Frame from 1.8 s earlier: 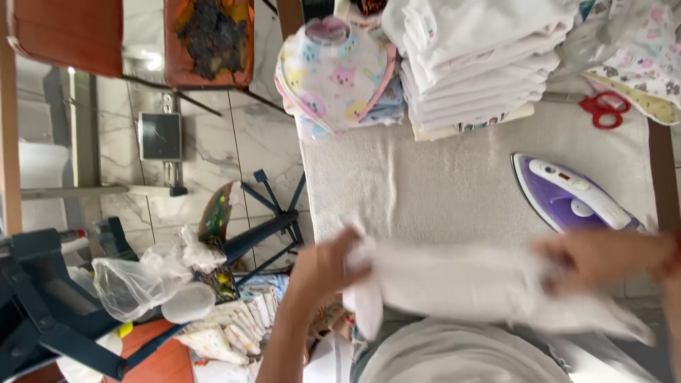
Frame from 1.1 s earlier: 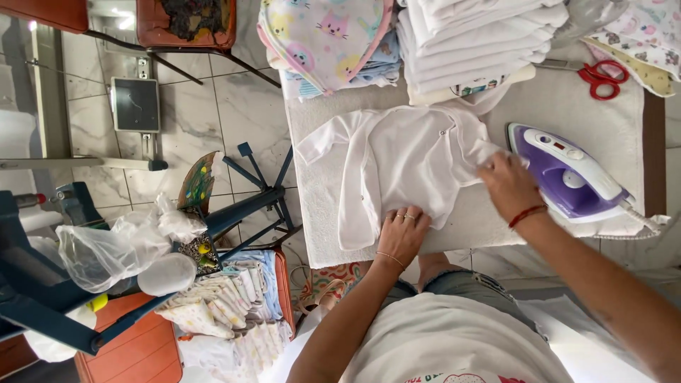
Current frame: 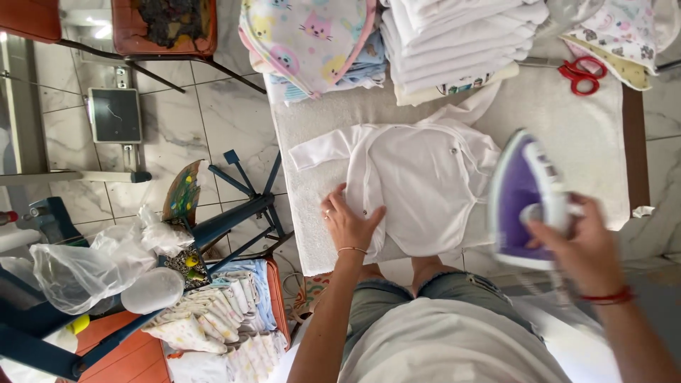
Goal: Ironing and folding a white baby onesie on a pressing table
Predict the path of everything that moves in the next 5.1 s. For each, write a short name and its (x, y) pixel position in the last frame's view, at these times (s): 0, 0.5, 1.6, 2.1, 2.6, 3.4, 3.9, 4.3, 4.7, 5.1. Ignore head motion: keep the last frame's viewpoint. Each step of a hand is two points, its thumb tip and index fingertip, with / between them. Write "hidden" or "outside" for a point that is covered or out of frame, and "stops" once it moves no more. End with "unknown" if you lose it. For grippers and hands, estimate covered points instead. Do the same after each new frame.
white baby onesie: (417, 186) (399, 182) (401, 175) (428, 156) (427, 156) (405, 168) (394, 164) (396, 158) stops
purple and white iron: (529, 202) (429, 159) (440, 165) (387, 167) (387, 166) (441, 153) (427, 167) (407, 156) (437, 153) (425, 152)
left hand: (383, 212)/(343, 188) (374, 213)/(350, 186) (356, 188)/(328, 185) (351, 188)/(344, 198) (335, 178)/(331, 182) (365, 121)/(356, 120) (362, 114)/(354, 117) (365, 109)/(357, 113) stops
right hand: (529, 224)/(557, 200) (421, 163)/(444, 152) (437, 175)/(446, 170) (371, 180)/(385, 175) (374, 180)/(383, 176) (437, 160)/(443, 154) (416, 179)/(423, 175) (410, 174)/(417, 167) (425, 159)/(434, 158) (412, 152)/(422, 158)

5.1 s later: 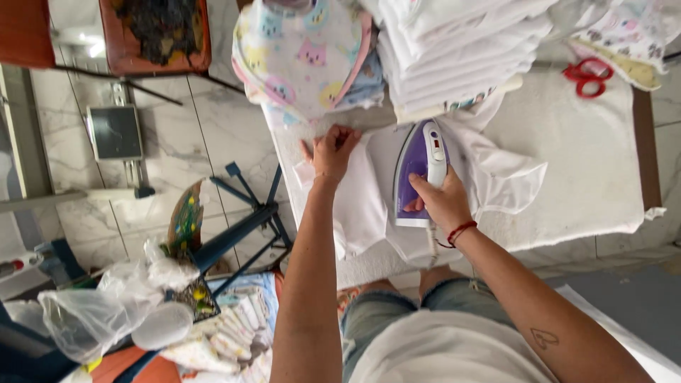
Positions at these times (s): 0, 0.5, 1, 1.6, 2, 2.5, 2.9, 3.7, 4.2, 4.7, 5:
white baby onesie: (388, 189) (388, 189) (406, 213) (419, 234) (419, 218) (419, 221) (414, 227) (418, 227) (432, 215) stops
purple and white iron: (424, 176) (437, 197) (431, 175) (429, 200) (437, 240) (442, 262) (452, 235) (446, 242) (419, 254) (419, 245) (449, 221)
left hand: (363, 130)/(354, 135) (363, 132)/(353, 137) (385, 215)/(381, 217) (454, 270)/(454, 281) (453, 282)/(450, 296) (444, 332)/(442, 343) (407, 322)/(417, 330) (399, 307)/(401, 323) (329, 260)/(331, 268) stops
right hand: (410, 177)/(421, 181) (423, 201)/(435, 212) (445, 207)/(447, 199) (460, 235)/(461, 227) (475, 272)/(461, 267) (465, 295)/(462, 287) (480, 258)/(461, 235) (475, 267)/(456, 244) (416, 269)/(424, 272) (412, 262)/(429, 269) (455, 221)/(456, 239)

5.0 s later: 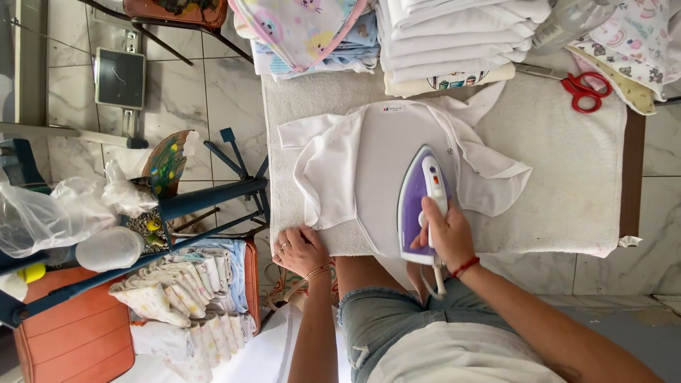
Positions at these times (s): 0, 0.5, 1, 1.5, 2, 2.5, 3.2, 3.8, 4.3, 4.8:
white baby onesie: (392, 176) (392, 176) (392, 176) (418, 188) (436, 183) (421, 180) (402, 172) (391, 165) (394, 167) (399, 168)
purple and white iron: (424, 204) (414, 177) (374, 182) (497, 217) (587, 217) (587, 201) (582, 197) (582, 197) (582, 197) (576, 198)
left hand: (301, 226)/(302, 237) (302, 227)/(302, 236) (305, 228)/(303, 237) (323, 196)/(302, 194) (435, 208)/(445, 198) (410, 225)/(420, 217) (363, 226)/(365, 223) (357, 116)/(341, 105) (348, 108)/(339, 104) (411, 194)/(417, 181)
right hand: (425, 197)/(424, 218) (417, 167)/(415, 184) (364, 178)/(372, 195) (511, 229)/(513, 226) (610, 208)/(606, 237) (608, 199)/(654, 191) (441, 203)/(452, 198) (399, 159)/(401, 134) (410, 154)/(420, 129) (574, 188)/(618, 173)

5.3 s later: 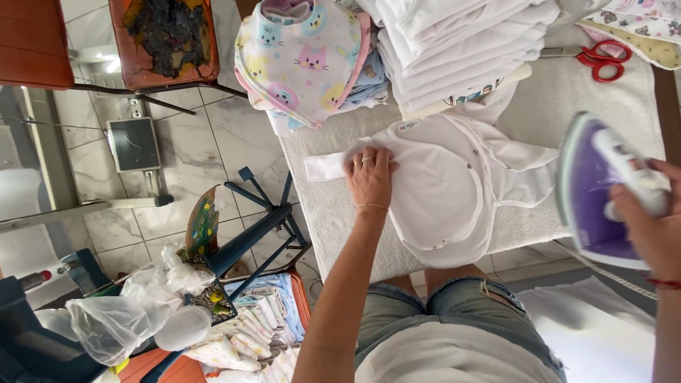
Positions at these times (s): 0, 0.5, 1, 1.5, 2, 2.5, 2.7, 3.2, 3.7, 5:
purple and white iron: (615, 191) (422, 183) (451, 190) (451, 197) (433, 172) (436, 218) (432, 212) (436, 192) (455, 230) (414, 194)
left hand: (394, 161)/(385, 159) (355, 151)/(344, 145) (348, 149)/(339, 151) (346, 148)/(338, 151) (347, 147)/(339, 151) (348, 145)/(339, 150) (348, 146)/(337, 145) (412, 245)/(409, 248) (338, 243)/(333, 255) (359, 146)/(345, 142)
right hand: (613, 190)/(643, 158) (406, 189)/(409, 159) (435, 198)/(438, 165) (433, 202)/(436, 169) (428, 189)/(409, 163) (427, 232)/(416, 201) (422, 225)/(411, 195) (436, 214)/(415, 191) (453, 256)/(425, 232) (403, 198)/(403, 168)

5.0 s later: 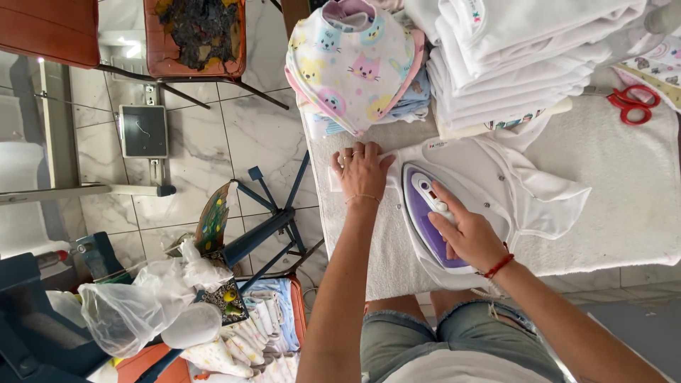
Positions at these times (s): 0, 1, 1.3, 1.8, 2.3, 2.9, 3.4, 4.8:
white baby onesie: (463, 197) (463, 197) (463, 197) (463, 197) (463, 197) (451, 211) (441, 210) (455, 196)
purple and white iron: (436, 215) (421, 182) (429, 200) (422, 191) (424, 189) (488, 241) (482, 238) (452, 230)
left hand: (386, 160)/(373, 155) (377, 156)/(368, 157) (376, 155)/(367, 156) (376, 155)/(368, 156) (378, 154)/(369, 154) (377, 158)/(368, 158) (321, 180)/(313, 181) (307, 192)/(307, 194)
right hand: (432, 218)/(433, 188) (414, 180)/(417, 149) (421, 202)/(424, 172) (413, 191)/(416, 161) (415, 190)/(418, 159) (491, 232)/(504, 208) (487, 230)/(497, 204) (452, 232)/(452, 201)

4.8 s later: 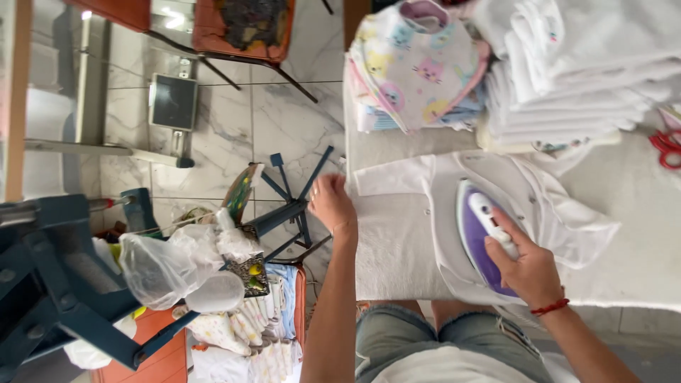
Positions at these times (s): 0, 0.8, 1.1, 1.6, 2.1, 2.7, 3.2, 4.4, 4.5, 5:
white baby onesie: (484, 213) (484, 213) (484, 213) (484, 213) (484, 213) (484, 213) (484, 213) (479, 217) (486, 219) (495, 287)
purple and white iron: (490, 236) (379, 172) (385, 176) (378, 165) (380, 177) (372, 161) (451, 233) outside stops
left hand: (342, 180)/(342, 182) (349, 251)/(346, 240) (347, 249)/(344, 238) (347, 250)/(344, 239) (347, 249)/(345, 239) (349, 249)/(347, 240) (347, 253)/(342, 242) (529, 196)/(533, 181) (510, 186)/(529, 157) (473, 277)/(482, 278)
right hand: (489, 238)/(493, 209) (380, 186)/(359, 169) (384, 183)/(363, 169) (380, 179)/(361, 159) (387, 186)/(365, 173) (371, 167)/(356, 146) (457, 246)/(455, 214) (592, 230)/(596, 218) (600, 236)/(600, 231) (663, 367)/(657, 366)

